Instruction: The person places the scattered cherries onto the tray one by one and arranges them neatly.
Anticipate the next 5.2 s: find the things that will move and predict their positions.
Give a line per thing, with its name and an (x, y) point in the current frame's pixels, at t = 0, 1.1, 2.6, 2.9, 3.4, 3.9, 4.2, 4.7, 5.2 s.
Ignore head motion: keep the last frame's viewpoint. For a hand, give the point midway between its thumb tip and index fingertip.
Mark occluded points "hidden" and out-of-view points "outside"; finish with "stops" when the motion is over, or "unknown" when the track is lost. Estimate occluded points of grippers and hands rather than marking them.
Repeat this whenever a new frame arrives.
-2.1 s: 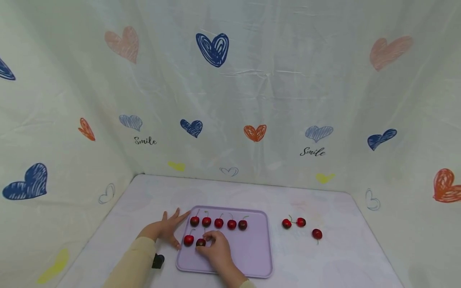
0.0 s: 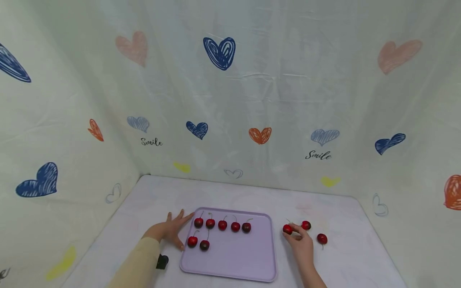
red cherry: (287, 230) (230, 243) (220, 243) stops
right hand: (287, 232) (226, 247) (215, 248) (215, 248) (215, 248) (240, 240) (268, 242) (307, 245) (317, 244)

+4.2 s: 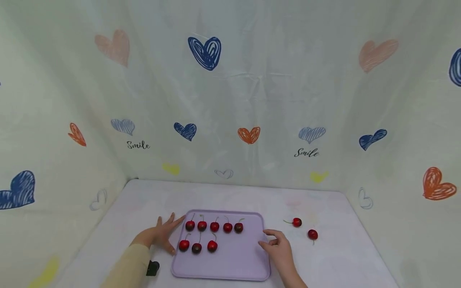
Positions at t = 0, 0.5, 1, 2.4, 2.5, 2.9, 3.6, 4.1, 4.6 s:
red cherry: (313, 234) (313, 234) (313, 235) (308, 239) (305, 239) (290, 241) (265, 242) (248, 244) (233, 244)
right hand: (260, 240) (299, 241) (308, 240) (303, 245) (300, 245) (286, 245) (263, 243) (244, 248) (231, 248)

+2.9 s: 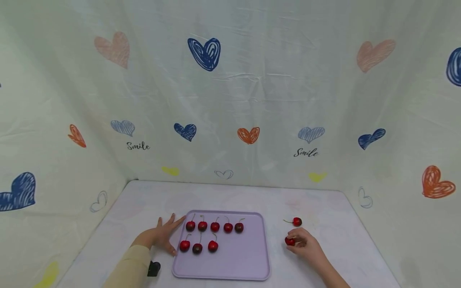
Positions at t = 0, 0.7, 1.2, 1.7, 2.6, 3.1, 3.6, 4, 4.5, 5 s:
red cherry: (290, 241) (266, 242) (248, 244) (234, 244) (227, 244) stops
right hand: (286, 244) (263, 243) (245, 248) (231, 248) (225, 249) (224, 249) (224, 249) (224, 249) (235, 245) (264, 238)

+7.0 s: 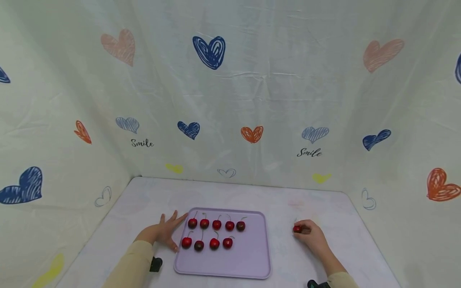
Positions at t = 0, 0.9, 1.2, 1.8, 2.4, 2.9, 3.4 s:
red cherry: (297, 229) (271, 238) (262, 240) (245, 245) (240, 246) stops
right hand: (294, 233) (267, 241) (259, 244) (242, 250) (237, 252) stops

